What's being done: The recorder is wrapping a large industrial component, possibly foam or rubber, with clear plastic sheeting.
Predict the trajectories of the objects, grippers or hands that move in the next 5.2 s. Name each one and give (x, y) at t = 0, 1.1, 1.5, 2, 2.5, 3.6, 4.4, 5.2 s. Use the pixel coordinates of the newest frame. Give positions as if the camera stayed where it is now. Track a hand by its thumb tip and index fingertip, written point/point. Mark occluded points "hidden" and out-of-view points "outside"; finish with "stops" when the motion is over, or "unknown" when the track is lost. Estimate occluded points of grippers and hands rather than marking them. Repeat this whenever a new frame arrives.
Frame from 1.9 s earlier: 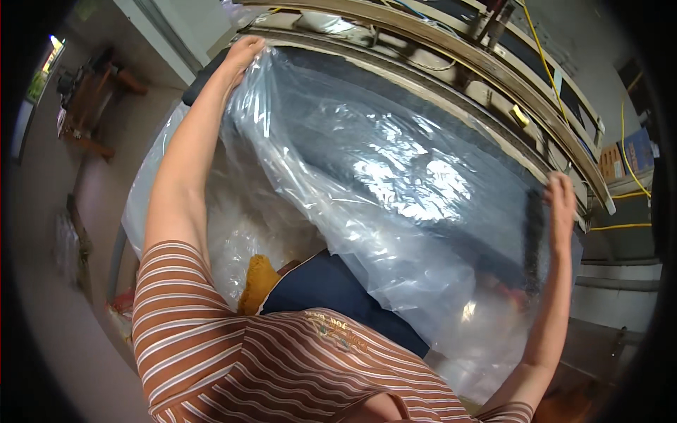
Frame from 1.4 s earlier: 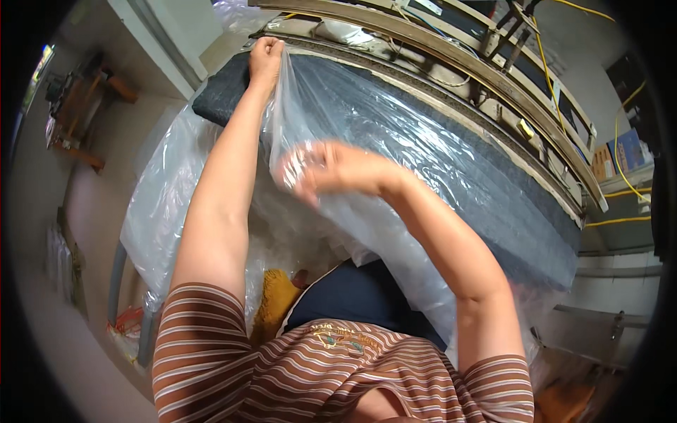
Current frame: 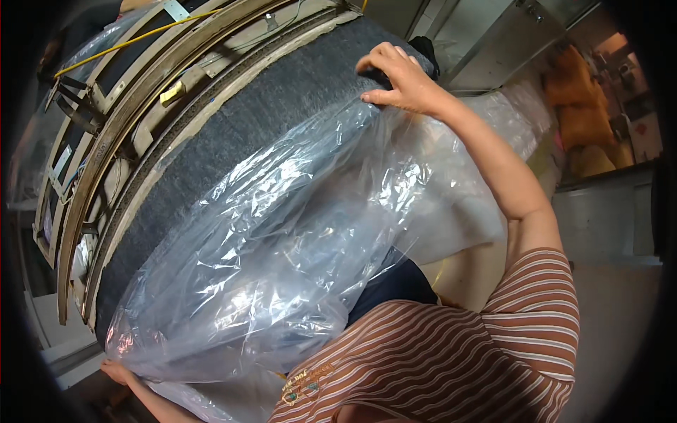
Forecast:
large clear plastic sheet: (275, 249) (265, 271) (209, 222) (210, 247) (205, 244) (249, 226) (257, 239) (247, 240)
left hand: (105, 360)/(104, 362) (106, 410)/(104, 407) (95, 375)/(95, 368) (85, 312)/(86, 310) (85, 308)/(87, 314) (107, 293)/(101, 284) (127, 334)/(130, 340) (140, 378)/(136, 371)
right hand: (371, 93)/(368, 72) (363, 117)/(366, 110) outside (339, 6)/(342, 4) (345, 3)/outside (338, 135)/(330, 102) (345, 123)/(332, 95) (310, 54)/(310, 53)

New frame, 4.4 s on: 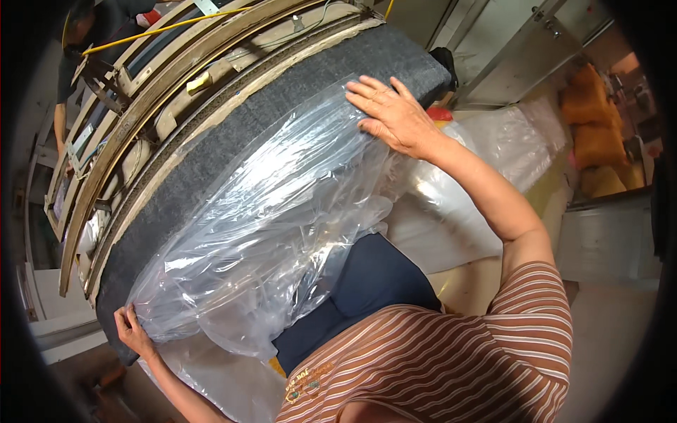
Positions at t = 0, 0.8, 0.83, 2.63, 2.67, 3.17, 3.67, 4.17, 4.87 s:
large clear plastic sheet: (270, 227) (260, 227) (253, 219) (230, 231) (231, 232) (245, 233) (262, 217) (254, 213) (219, 274)
left hand: (127, 308)/(129, 315) (134, 352)/(130, 345) (127, 351)/(122, 343) (116, 313)/(116, 312) (118, 318)/(114, 316) (309, 276)/(290, 252) (218, 155)/(214, 156) (157, 253)/(152, 248) (119, 338)/(124, 338)
right hand: (363, 125)/(354, 97) (335, 57)/(335, 56) (334, 41)/(332, 43) (304, 76)/(308, 74) (304, 76)/(306, 76) (328, 78)/(326, 82) (343, 72)/(327, 67) (347, 46)/(344, 47) (354, 22)/(349, 20)

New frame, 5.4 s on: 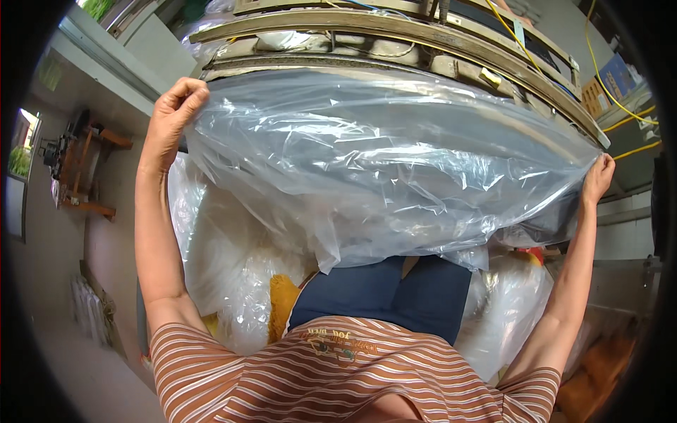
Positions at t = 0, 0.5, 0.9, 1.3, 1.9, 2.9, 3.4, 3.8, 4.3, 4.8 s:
large clear plastic sheet: (386, 169) (397, 179) (394, 154) (391, 151) (398, 162) (395, 158) (392, 163) (426, 197) (357, 165) (449, 182)
left hand: (208, 93)/(209, 97) (208, 114)/(204, 115) (215, 74)/(213, 77) (230, 59)/(227, 61) (217, 60)/(213, 65) (398, 256)/(406, 229) (174, 114)/(166, 91) (543, 223)/(531, 213) outside (200, 95)/(198, 97)
right hand: (601, 154)/(601, 154) (578, 157)/(579, 156) (558, 137)/(558, 138) (561, 138)/(568, 145) (573, 145)/(575, 153) (551, 167)/(556, 162) (563, 220)/(569, 214) (552, 267)/(567, 258) (519, 285)/(521, 272) (643, 209)/(644, 215)

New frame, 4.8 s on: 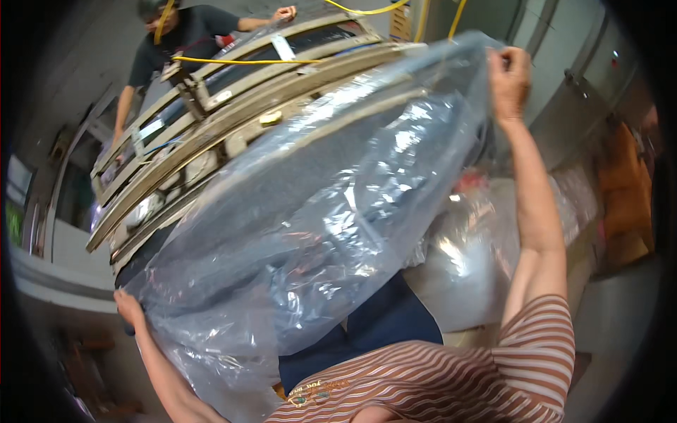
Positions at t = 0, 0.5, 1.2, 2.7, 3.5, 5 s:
large clear plastic sheet: (312, 222) (311, 219) (307, 211) (281, 221) stops
large clear plastic sheet: hidden (473, 240) (457, 254) (467, 265) (305, 328) (236, 322)
left hand: (121, 292)/(121, 294) (103, 290)/(101, 293) (151, 240)/(139, 232) (448, 306)/(444, 294) (137, 332)/(141, 346) (122, 304)/(120, 307)
right hand: (493, 54)/(500, 56) (429, 108)/(441, 91) (460, 191)/(461, 193) (493, 254)/(498, 251) (223, 337)/(195, 300) (270, 264)/(278, 264)

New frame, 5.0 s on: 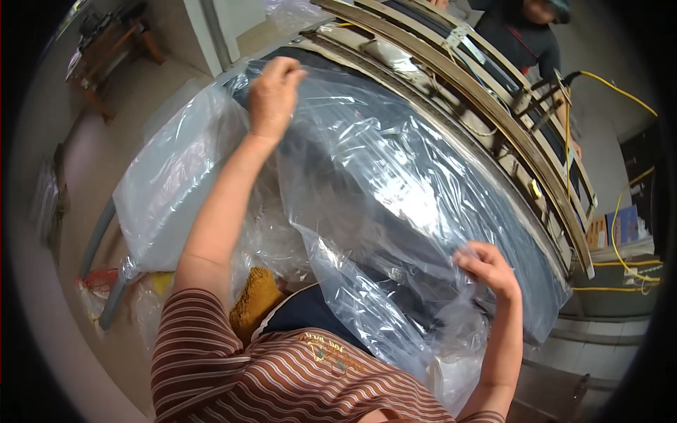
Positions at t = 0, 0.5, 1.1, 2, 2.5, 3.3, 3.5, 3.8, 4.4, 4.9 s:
large clear plastic sheet: (376, 243) (360, 230) (364, 272) (424, 277) (406, 278) (442, 245) (421, 242) (421, 228) (414, 206) (446, 238)
left hand: (301, 72)/(294, 70) (243, 69)/(238, 65) (255, 63)/(250, 53) (159, 38)/(154, 40) (130, 48)/(127, 49) (232, 54)/(224, 47) (296, 36)/(292, 36) (313, 32)/(309, 32) (296, 26)/(294, 33) (231, 18)/(227, 18)
right hand: (461, 261)/(458, 265) (482, 273)/(484, 270) (452, 375)/(453, 374) (526, 318)/(538, 309) (516, 296)/(532, 281) (597, 285)/(598, 282) (567, 298)/(566, 297) (567, 286)/(567, 287) (574, 289)/(571, 293) (559, 299)/(564, 297)

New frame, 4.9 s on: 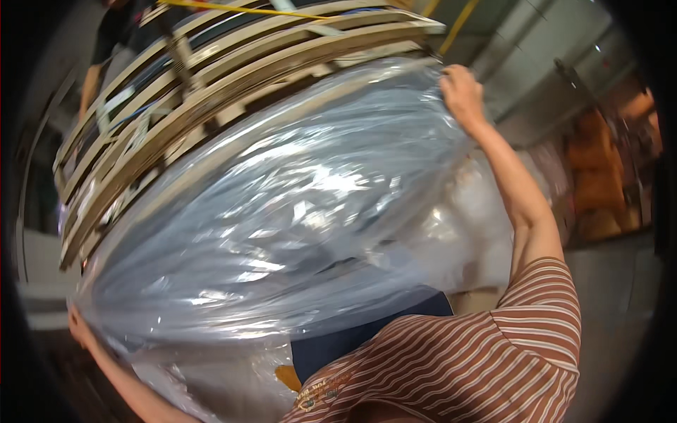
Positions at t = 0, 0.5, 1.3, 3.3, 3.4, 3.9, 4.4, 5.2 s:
large clear plastic sheet: (291, 217) (364, 201) (376, 234) (308, 215) (307, 217) (295, 252) (273, 268) (303, 263)
left hand: (78, 297)/(78, 297) (188, 222)/(182, 216) (188, 367)/(186, 367) (150, 262)/(146, 252) (159, 255)/(156, 245) (307, 144)/(305, 120) (243, 358)/(215, 362) (379, 353)/(378, 353)
right hand: (449, 82)/(452, 73) (444, 109)/(457, 91) (424, 94)/(427, 88) (450, 101)/(454, 98) (452, 108)/(456, 103) (373, 201)/(350, 168) (363, 230)/(354, 212) (389, 319)/(364, 290)

